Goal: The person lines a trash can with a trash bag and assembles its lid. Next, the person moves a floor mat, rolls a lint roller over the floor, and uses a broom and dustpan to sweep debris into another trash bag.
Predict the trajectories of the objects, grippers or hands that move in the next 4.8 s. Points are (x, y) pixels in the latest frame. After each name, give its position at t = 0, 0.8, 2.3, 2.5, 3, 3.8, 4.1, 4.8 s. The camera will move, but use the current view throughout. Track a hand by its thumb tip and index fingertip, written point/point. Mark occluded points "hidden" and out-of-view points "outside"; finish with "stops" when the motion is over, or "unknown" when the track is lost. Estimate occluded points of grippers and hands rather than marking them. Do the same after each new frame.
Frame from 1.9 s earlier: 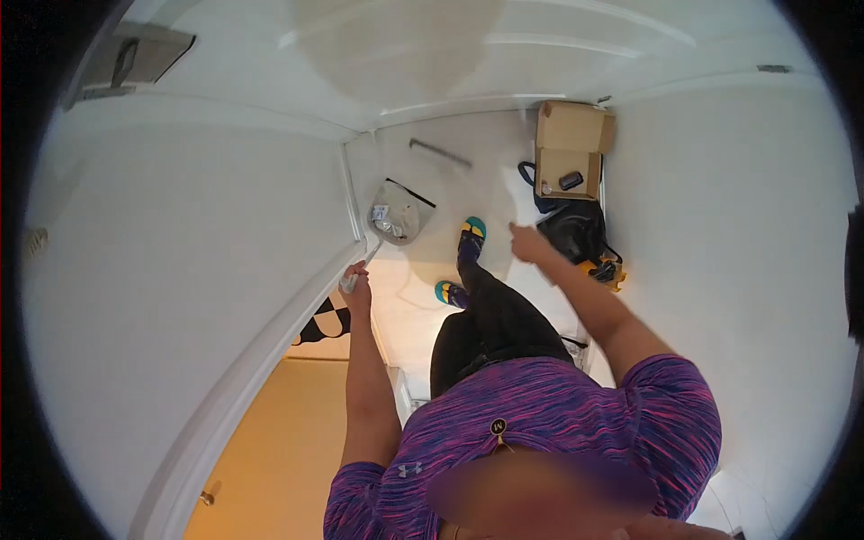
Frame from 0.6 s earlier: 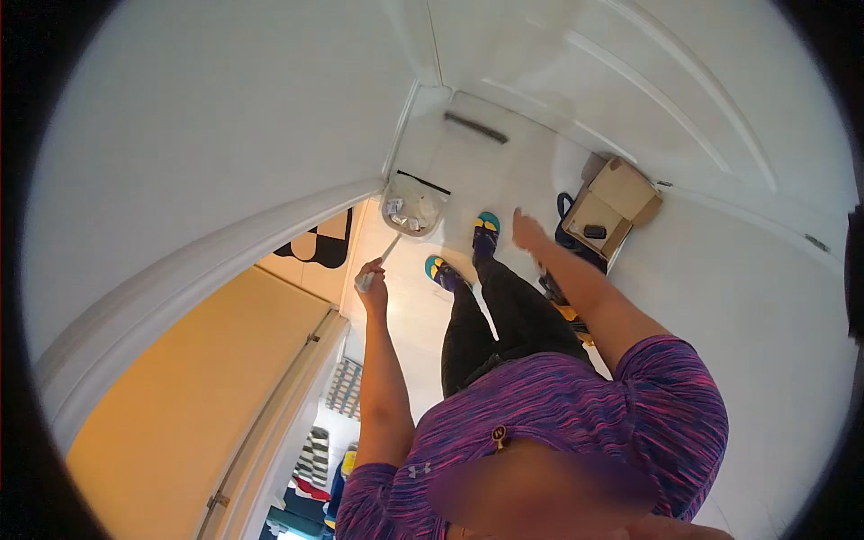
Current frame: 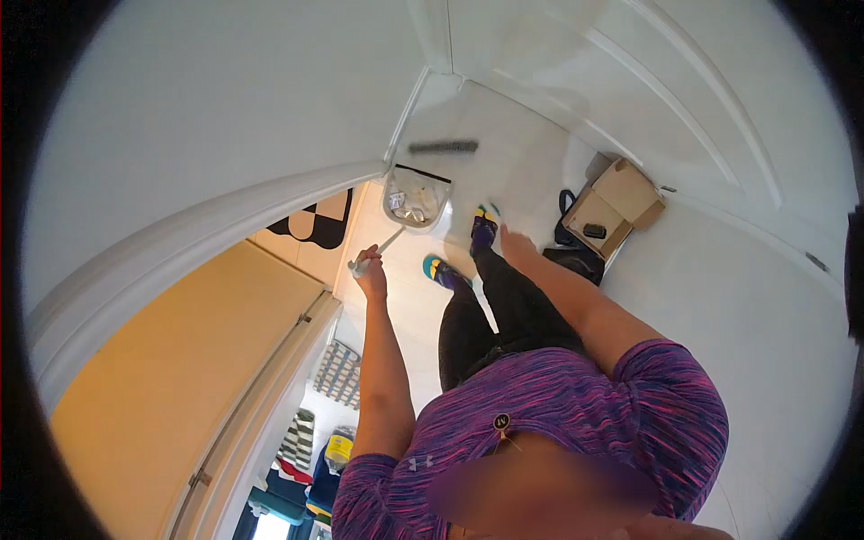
white long-handled dustpan: (414, 197) (411, 209) (393, 234) (390, 245) stops
white broom with gray bristles: (444, 148) (434, 187) (441, 172) (466, 155) (410, 203) (424, 164) stops
left hand: (377, 261)/(379, 257) (378, 258)/(381, 258) (374, 289)/(375, 290) (377, 296)/(379, 298) (391, 321)/(376, 329) (507, 378)/(501, 377) (478, 394)/(473, 392) (437, 446)/(435, 442)
right hand: (505, 243)/(505, 225) (510, 278)/(506, 259) (500, 228)/(499, 223) (489, 207)/(493, 204) (497, 220)/(493, 214) (373, 111)/(377, 120) (360, 159)/(371, 154) (372, 394)/(375, 385)

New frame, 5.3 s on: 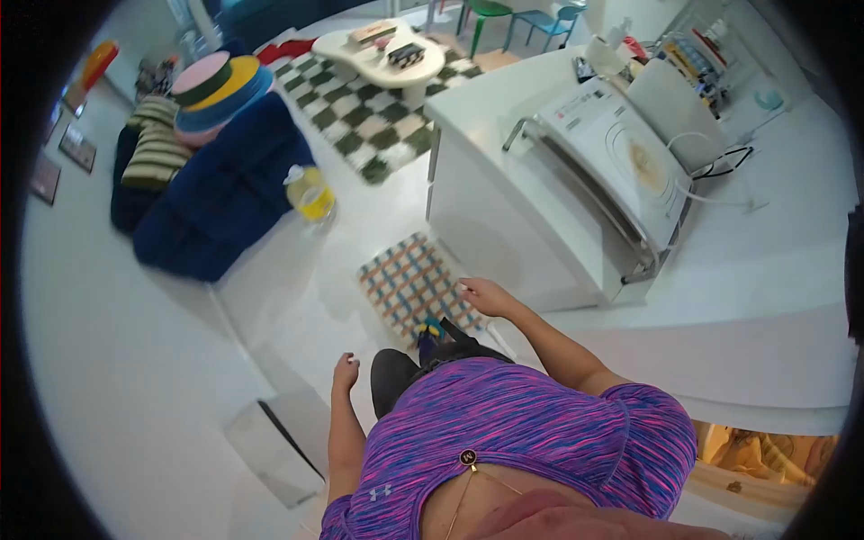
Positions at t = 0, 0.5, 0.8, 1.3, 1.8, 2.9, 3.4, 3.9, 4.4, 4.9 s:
roll of black trash bags: (583, 69) (583, 69) (577, 59) (526, 71) (477, 92) (429, 101) (427, 103) (434, 97) (435, 76) (435, 85)
black trash bag: hidden hidden hidden hidden hidden (475, 212) (484, 288) (477, 312) (408, 128) (401, 123)
left hand: (360, 364)/(355, 357) (448, 94)/(455, 84) (459, 88)/(468, 78) (458, 88)/(473, 79) (450, 72)/(463, 52) (427, 65)/(443, 89) (433, 64)/(451, 89) (443, 74)/(464, 92) (446, 59)/(467, 77) (453, 74)/(458, 91)
right hand: (464, 294)/(460, 285) (497, 41)/(508, 41) (559, 50)/(575, 40) (511, 52)/(518, 57) (450, 59)/(465, 66) (562, 348)/(555, 343) (539, 474)/(535, 470) (518, 515)/(519, 529) (432, 115)/(431, 127) (434, 115)/(433, 128)

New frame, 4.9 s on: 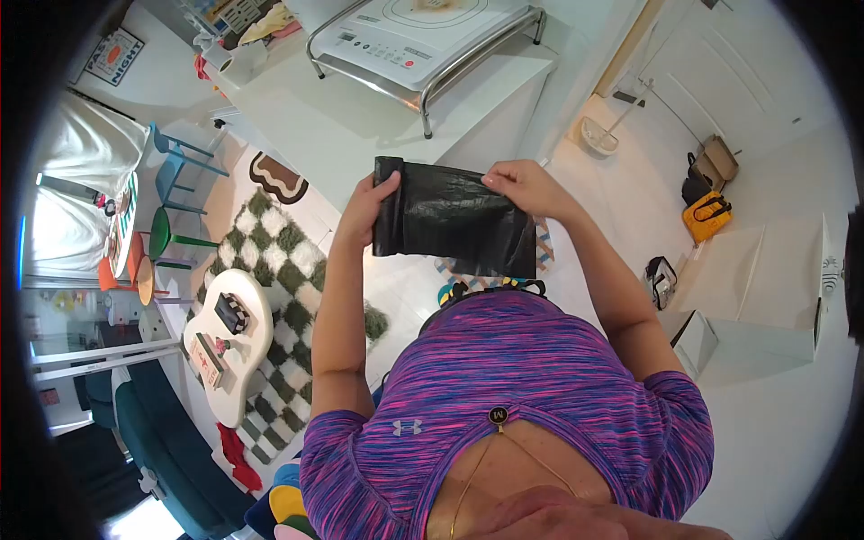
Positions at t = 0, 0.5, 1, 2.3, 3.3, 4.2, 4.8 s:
roll of black trash bags: (387, 207) (350, 154) (345, 136) (345, 136) hidden hidden hidden
black trash bag: (486, 227) (441, 249) (509, 221) (692, 235) (720, 151) (734, 114) (732, 97)
left hand: (395, 173)/(406, 172) (348, 120)/(329, 130) (530, 196)/(527, 190) (669, 151)/(666, 137) (724, 154)/(719, 156) (726, 99)/(722, 98) (723, 84)/(723, 88)
right hand: (487, 182)/(492, 188) (446, 204)/(457, 205) (543, 202)/(541, 196) (721, 327)/(717, 318) (723, 151)/(719, 156) (744, 117)/(742, 119) (746, 102)/(744, 103)

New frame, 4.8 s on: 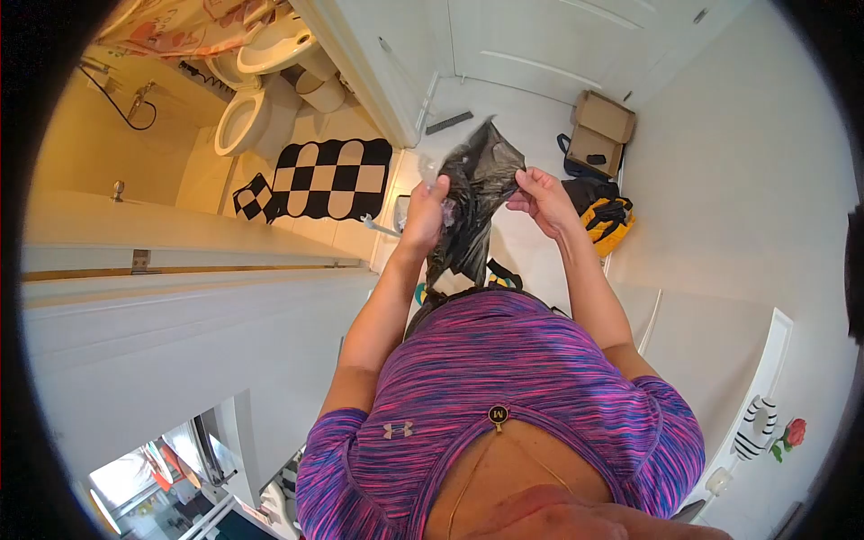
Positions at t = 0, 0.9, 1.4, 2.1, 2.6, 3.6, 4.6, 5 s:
white long-handled dustpan: (402, 213) (402, 213) (402, 213) (402, 213) (402, 213) (504, 106) (538, 161) (592, 120)
black trash bag: (475, 196) (479, 234) (527, 179) (557, 92) (451, 287) (402, 186) (519, 43) (548, 57)
left hand: (445, 178)/(456, 177) (413, 270)/(412, 236) (415, 143)/(412, 137) (443, 101)/(445, 96) (387, 312)/(394, 298) (429, 144)/(429, 130) (565, 73)/(576, 67) (537, 68)/(543, 63)
right hand: (519, 173)/(516, 179) (558, 181)/(544, 188) (654, 154)/(659, 143) (653, 163)/(655, 154) (492, 219)/(492, 208) (553, 170)/(551, 170) (555, 144)/(560, 149) (589, 148)/(599, 155)

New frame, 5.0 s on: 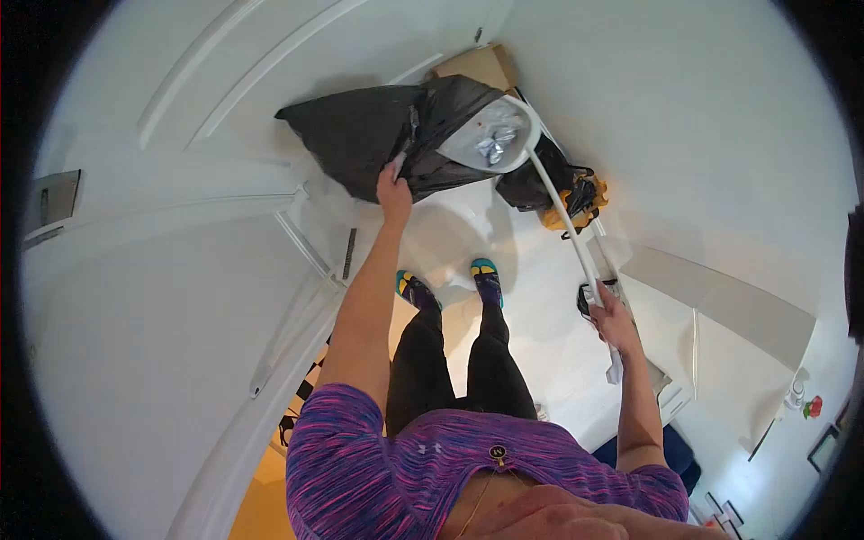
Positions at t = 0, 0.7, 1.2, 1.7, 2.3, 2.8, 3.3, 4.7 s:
white long-handled dustpan: (494, 136) (425, 137) (438, 145) (434, 135) (432, 137) (429, 125) (339, 212) (386, 312)
white broom with gray bristles: (347, 254) (347, 254) (347, 254) (347, 254) (347, 254) (350, 261) (365, 262) (435, 227)
black trash bag: (385, 135) (437, 182) stops
left hand: (398, 180)/(394, 162) (386, 195)/(371, 176) (377, 281)/(357, 265) (350, 326)/(328, 320) (291, 346)/(286, 352) (295, 344)/(284, 334) (363, 313)/(402, 329) (394, 433)/(398, 443)
right hand: (591, 312)/(595, 284) (479, 277)/(484, 254) (493, 287)/(498, 264) (493, 274)/(497, 250) (495, 269)/(497, 244) (543, 289)/(544, 263) (458, 376)/(453, 366) (561, 392)/(553, 386)

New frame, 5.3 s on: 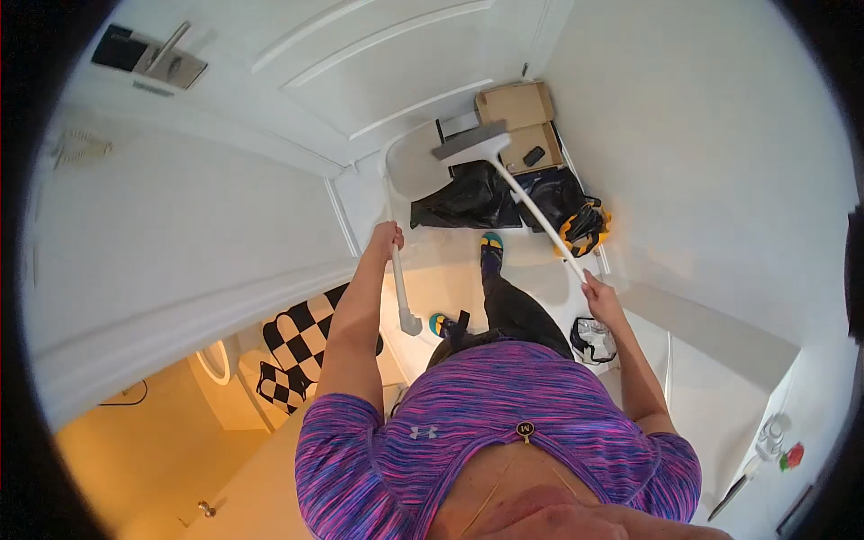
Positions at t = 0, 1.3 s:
white long-handled dustpan: (412, 162) (421, 140)
white broom with gray bristles: (474, 146) (450, 137)
left hand: (396, 224)/(393, 228) (413, 194)/(407, 198)
right hand: (586, 284)/(589, 269) (565, 223)/(563, 210)

